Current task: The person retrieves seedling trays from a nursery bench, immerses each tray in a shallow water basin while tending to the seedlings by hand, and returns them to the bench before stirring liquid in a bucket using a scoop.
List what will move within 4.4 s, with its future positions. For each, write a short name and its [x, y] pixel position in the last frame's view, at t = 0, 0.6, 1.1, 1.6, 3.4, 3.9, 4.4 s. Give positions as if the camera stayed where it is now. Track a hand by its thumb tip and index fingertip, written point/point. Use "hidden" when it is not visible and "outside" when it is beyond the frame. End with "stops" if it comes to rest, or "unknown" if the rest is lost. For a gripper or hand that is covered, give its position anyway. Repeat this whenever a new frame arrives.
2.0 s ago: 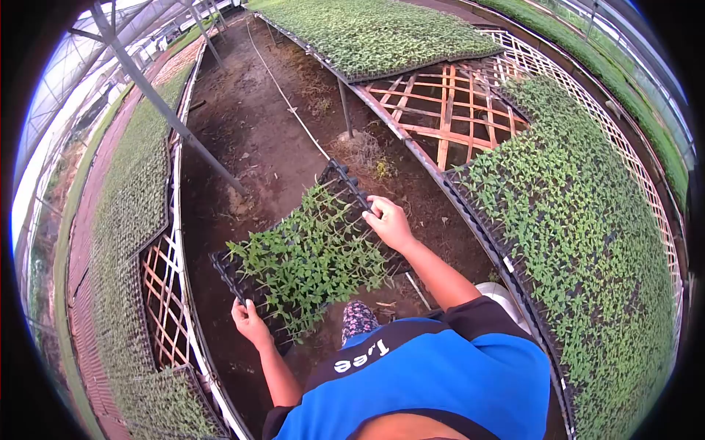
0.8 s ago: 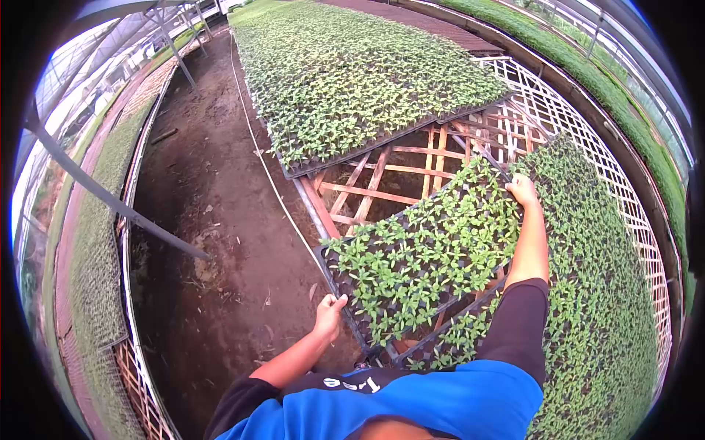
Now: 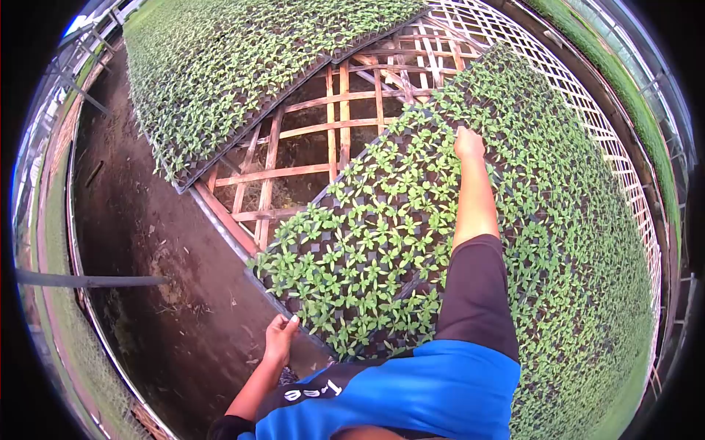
black tray of green seedlings: [226, 99] [226, 99] [224, 116] [201, 87] outside outside outside
left hand: [296, 318]/[294, 325] [173, 226]/[173, 219] [173, 159]/[172, 163] [153, 100]/[147, 109] unknown
right hand: [462, 139]/[460, 134] [468, 114]/[472, 98] [334, 210]/[345, 193] [299, 330]/[315, 322] outside outside outside

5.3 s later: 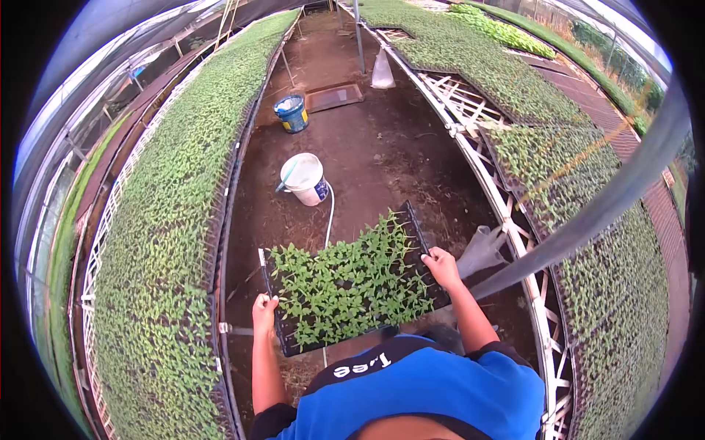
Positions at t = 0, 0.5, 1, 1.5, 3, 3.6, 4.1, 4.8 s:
black tray of green seedlings: [347, 286] [326, 177] [346, 109] [338, 89] [334, 101] stops
left hand: [275, 299]/[269, 304] [271, 166]/[264, 169] [304, 87]/[300, 89] [306, 70]/[305, 71] [309, 91]/[308, 91] [306, 98]/[304, 100] [332, 87]/[332, 88] [325, 93]/[327, 93]
right hand: [424, 257]/[434, 262] [369, 125]/[377, 128] [378, 70]/[384, 72] [362, 55]/[366, 55] [351, 81]/[353, 82] [355, 87]/[357, 88] [339, 84]/[339, 86] [340, 84]/[341, 85]

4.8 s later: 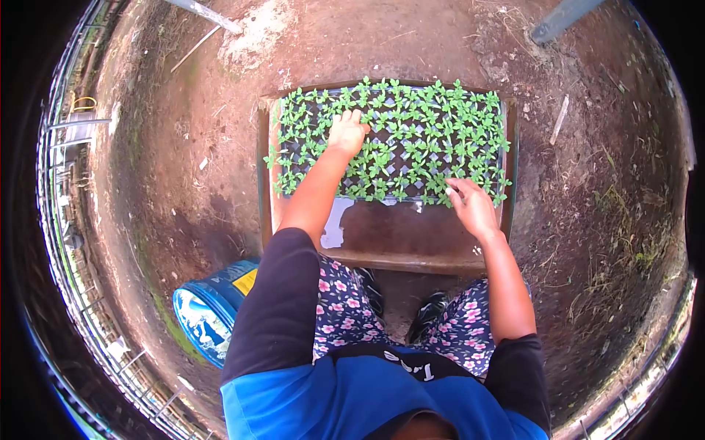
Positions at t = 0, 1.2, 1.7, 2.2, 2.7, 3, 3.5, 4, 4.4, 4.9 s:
black tray of green seedlings: [392, 143] [392, 143] [392, 143] [392, 143] [392, 143] [387, 142] [386, 146] [407, 118] [217, 121] [211, 420]
left hand: [359, 134]/[366, 132] [306, 115]/[303, 110] [396, 193]/[391, 179] [397, 188]/[392, 172] [390, 183]/[386, 170] [250, 130]/[252, 135] [266, 144]/[278, 147] [228, 129]/[225, 137] unknown
right hand: [452, 192]/[452, 182] [447, 192]/[447, 183] [446, 181]/[446, 173] [446, 179]/[446, 171] [459, 168]/[460, 161] [510, 157]/[509, 154] [494, 142]/[496, 150] [552, 102]/[561, 108] unknown

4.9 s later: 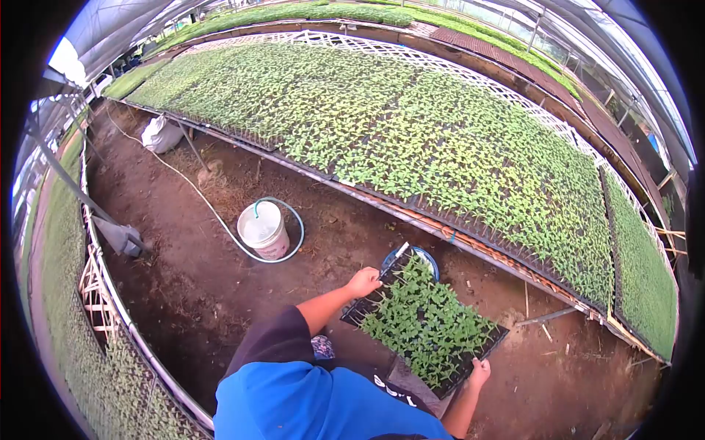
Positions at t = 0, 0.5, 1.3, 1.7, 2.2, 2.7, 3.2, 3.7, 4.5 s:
black tray of green seedlings: [425, 321] [226, 259] [129, 214] [117, 177] [111, 157] [105, 152] [103, 141] [100, 138] [130, 90]
left hand: [381, 284]/[371, 282] [175, 272]/[171, 279] [105, 224]/[106, 226] [95, 186]/[94, 189] [94, 165]/[95, 166] [91, 159]/[91, 160] [92, 146]/[91, 148] [92, 140]/[91, 142] [120, 96]/[120, 98]
right hand: [473, 359]/[478, 365] [243, 226]/[249, 228] [131, 172]/[135, 170] [122, 141]/[125, 139] [117, 127]/[119, 126] [110, 128]/[112, 126] [108, 122]/[110, 120] [104, 122]/[106, 121] [134, 76]/[135, 75]

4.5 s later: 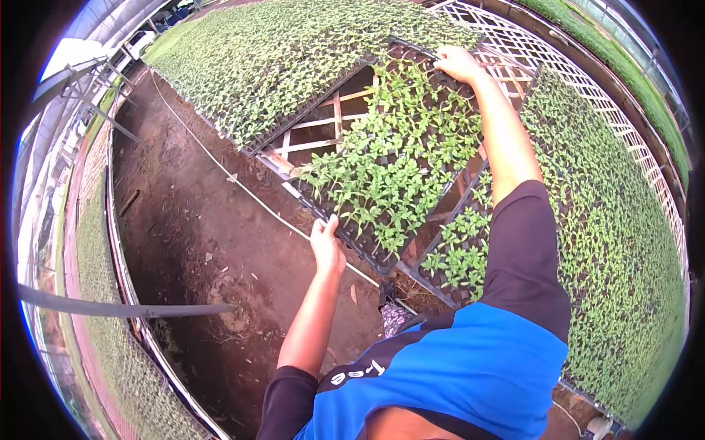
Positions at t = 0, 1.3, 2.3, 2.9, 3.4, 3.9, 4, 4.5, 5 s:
black tray of green seedlings: [394, 159] [403, 169] [467, 83] [492, 78] stops
black tray of green seedlings: [424, 30] [424, 30] [424, 30] [424, 30] [424, 30] [429, 54] [429, 53] [408, 56] [393, 34]
left hand: [335, 216]/[331, 225] [353, 150]/[356, 151] [443, 63]/[433, 64] [479, 53]/[474, 53] [436, 38]/[436, 36] [407, 71]/[406, 74] [407, 71]/[405, 71] [382, 58]/[376, 61] outside
right hand: [436, 65]/[445, 62] [439, 208]/[450, 211] [505, 93]/[511, 90] [525, 79]/[529, 79] [529, 83]/[533, 80] [456, 143]/[458, 143] [450, 162]/[453, 163] [442, 208]/[450, 207] [438, 278]/[447, 276]

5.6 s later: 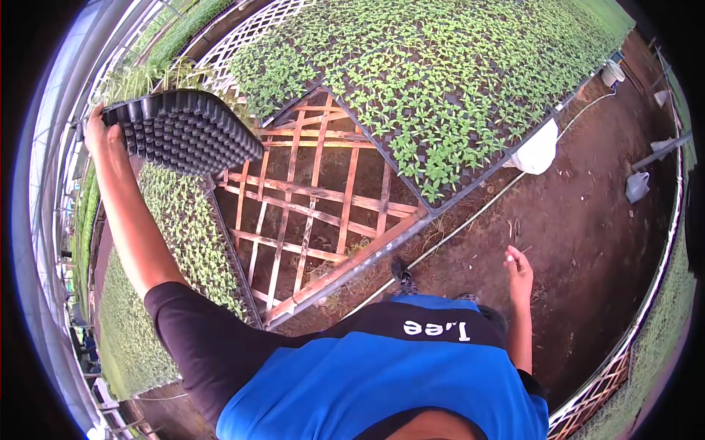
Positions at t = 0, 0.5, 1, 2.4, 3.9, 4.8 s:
black tray of green seedlings: [176, 123] [349, 140] [637, 222] [646, 101] hidden hidden
right hand: [510, 257]/[510, 248] [534, 267]/[528, 262] [605, 303]/[603, 298] [660, 120]/[661, 125] unknown

